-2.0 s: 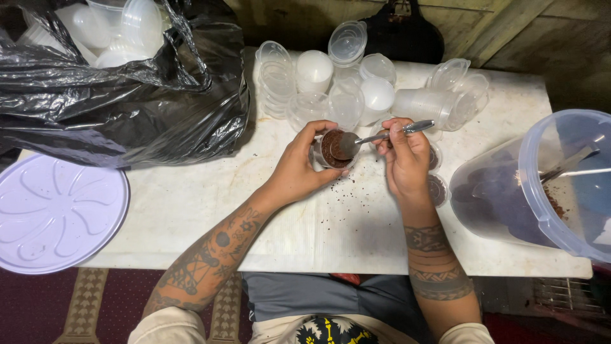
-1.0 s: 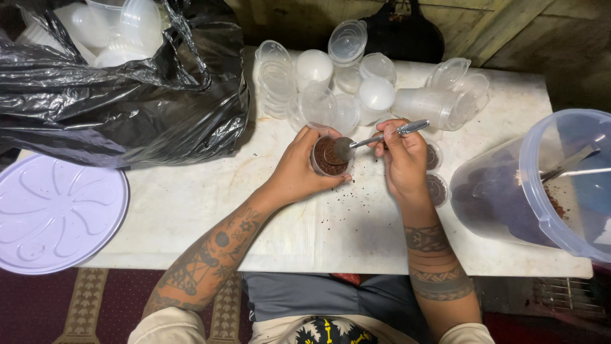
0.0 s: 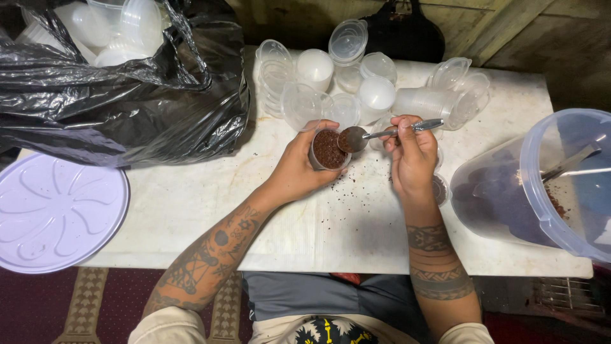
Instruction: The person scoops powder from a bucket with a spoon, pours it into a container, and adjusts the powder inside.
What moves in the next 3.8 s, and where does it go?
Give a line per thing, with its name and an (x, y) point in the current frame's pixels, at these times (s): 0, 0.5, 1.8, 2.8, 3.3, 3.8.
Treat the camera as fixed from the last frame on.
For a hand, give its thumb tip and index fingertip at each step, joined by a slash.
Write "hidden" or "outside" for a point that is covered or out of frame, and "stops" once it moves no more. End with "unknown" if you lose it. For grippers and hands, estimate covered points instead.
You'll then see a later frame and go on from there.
metal spoon: (388, 133) (394, 128) (500, 131) (572, 185) (579, 197) (572, 194)
right hand: (405, 121)/(396, 121) (414, 119)/(403, 118) (531, 126)/(513, 127) (552, 188)/(550, 187) (552, 196)/(546, 197) outside/(603, 178)

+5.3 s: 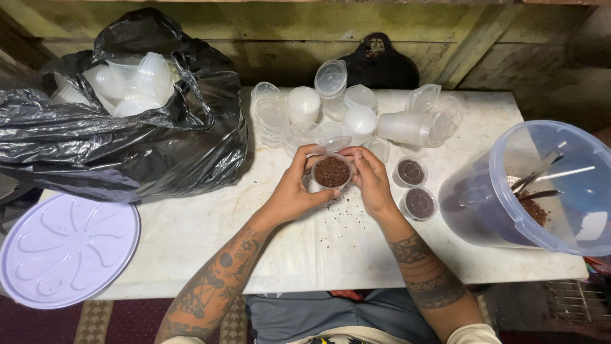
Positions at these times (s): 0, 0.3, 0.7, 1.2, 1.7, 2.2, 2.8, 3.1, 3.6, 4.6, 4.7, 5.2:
small clear cup with hinged lid and brown powder: (331, 173) (331, 174) (333, 176) (335, 175) (336, 175) (334, 171) (334, 175) (334, 181) (333, 187) (338, 178) (339, 178) (331, 165)
left hand: (337, 195)/(327, 152) (336, 196)/(328, 155) (332, 197)/(329, 160) (343, 203)/(332, 147) (328, 178)/(328, 158) (326, 177)/(325, 158) (326, 175)/(325, 163) (325, 169)/(325, 167) (328, 173)/(331, 173) (327, 178)/(331, 160) (328, 179)/(328, 161) (321, 170)/(323, 150)
right hand: (359, 152)/(342, 151) (364, 150)/(343, 151) (353, 155)/(341, 152) (353, 159)/(349, 153) (354, 158)/(348, 153) (333, 176)/(336, 154) (337, 170)/(338, 157) (342, 166)/(338, 164) (335, 170)/(333, 167) (342, 166)/(344, 151) (342, 164)/(348, 150) (337, 168)/(339, 152)

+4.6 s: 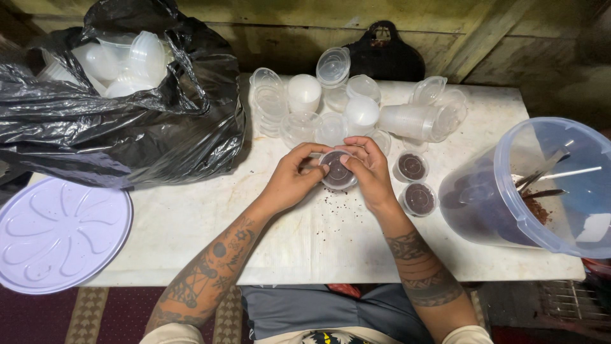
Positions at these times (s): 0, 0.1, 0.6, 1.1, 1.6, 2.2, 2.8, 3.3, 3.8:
small clear cup with hinged lid and brown powder: (338, 170) (338, 170) (331, 156) (338, 167) (333, 158) stops
left hand: (327, 169)/(331, 151) (327, 170)/(328, 152) (320, 161)/(323, 141) (336, 185)/(331, 146) (335, 177)/(324, 141) (337, 173)/(326, 133) (335, 172)/(327, 133) (329, 169)/(327, 132) (326, 167)/(325, 136)
right hand: (342, 157)/(345, 142) (342, 155)/(349, 141) (336, 160)/(339, 144) (345, 160)/(345, 148) (343, 163)/(341, 137) (338, 169)/(340, 134) (336, 174)/(340, 136) (335, 174)/(340, 133) (343, 163)/(338, 135)

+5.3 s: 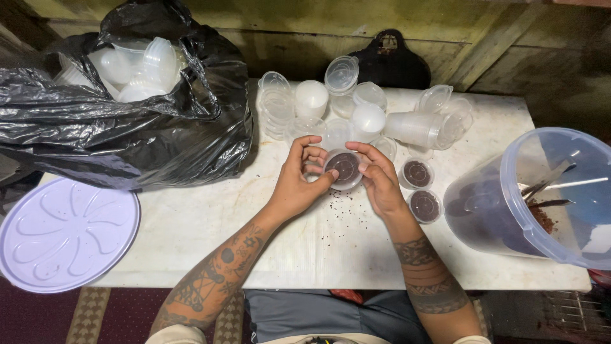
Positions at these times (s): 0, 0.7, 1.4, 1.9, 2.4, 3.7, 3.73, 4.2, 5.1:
small clear cup with hinged lid and brown powder: (343, 169) (326, 178) (332, 176) (339, 154) (337, 158) stops
left hand: (335, 175)/(321, 141) (337, 173)/(333, 155) (334, 179)/(319, 144) (337, 174)/(322, 138) (329, 166)/(320, 146) (326, 164)/(320, 149) stops
right hand: (359, 167)/(347, 148) (339, 180)/(330, 163) (348, 171)/(337, 159) (354, 160)/(340, 150) (350, 163)/(352, 162) (347, 167)/(349, 172) (347, 167)/(349, 172) (350, 163)/(355, 167) (347, 163)/(356, 164)

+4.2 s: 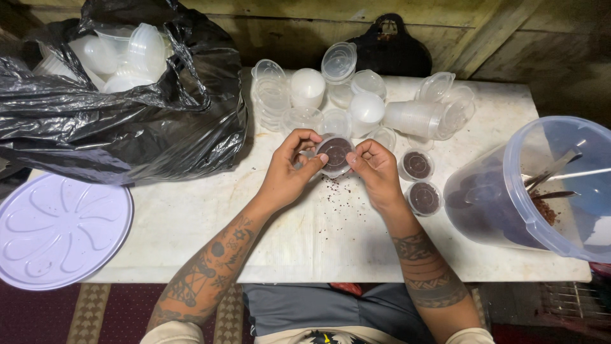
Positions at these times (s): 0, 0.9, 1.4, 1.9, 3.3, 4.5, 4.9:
small clear cup with hinged lid and brown powder: (335, 156) (335, 154) (337, 158) (334, 158) (326, 155) (330, 168) (332, 160)
left hand: (324, 157)/(319, 140) (323, 152)/(317, 142) (327, 159)/(316, 149) (326, 155)/(315, 162) (317, 146)/(313, 148) (324, 153)/(320, 154) (334, 165)/(321, 143)

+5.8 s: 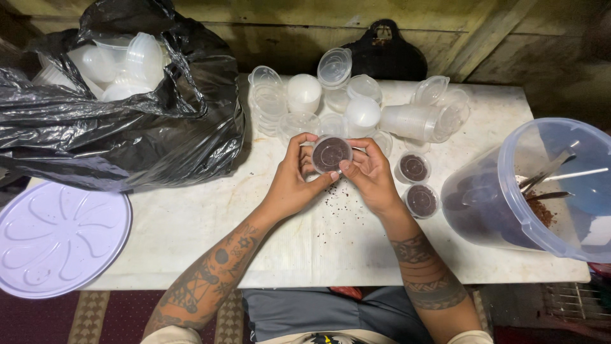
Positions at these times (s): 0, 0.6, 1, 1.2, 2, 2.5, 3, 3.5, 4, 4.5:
small clear cup with hinged lid and brown powder: (332, 156) (332, 160) (335, 164) (341, 163) (333, 167) (333, 167) (328, 160) (324, 164) stops
left hand: (337, 175)/(318, 138) (322, 161)/(317, 147) (330, 167)/(324, 149) (329, 163)/(326, 150) (328, 163)/(321, 152) (332, 166)/(317, 146) (327, 162)/(313, 143) (329, 166)/(314, 143) (330, 168)/(320, 141) (328, 165)/(320, 144)
right hand: (342, 161)/(345, 141) (339, 166)/(343, 146) (338, 166)/(340, 143) (342, 162)/(343, 141) (338, 166)/(340, 141) (340, 166)/(341, 142) (345, 162)/(344, 142) (337, 165)/(343, 161) (339, 165)/(343, 163) (330, 175)/(334, 153)

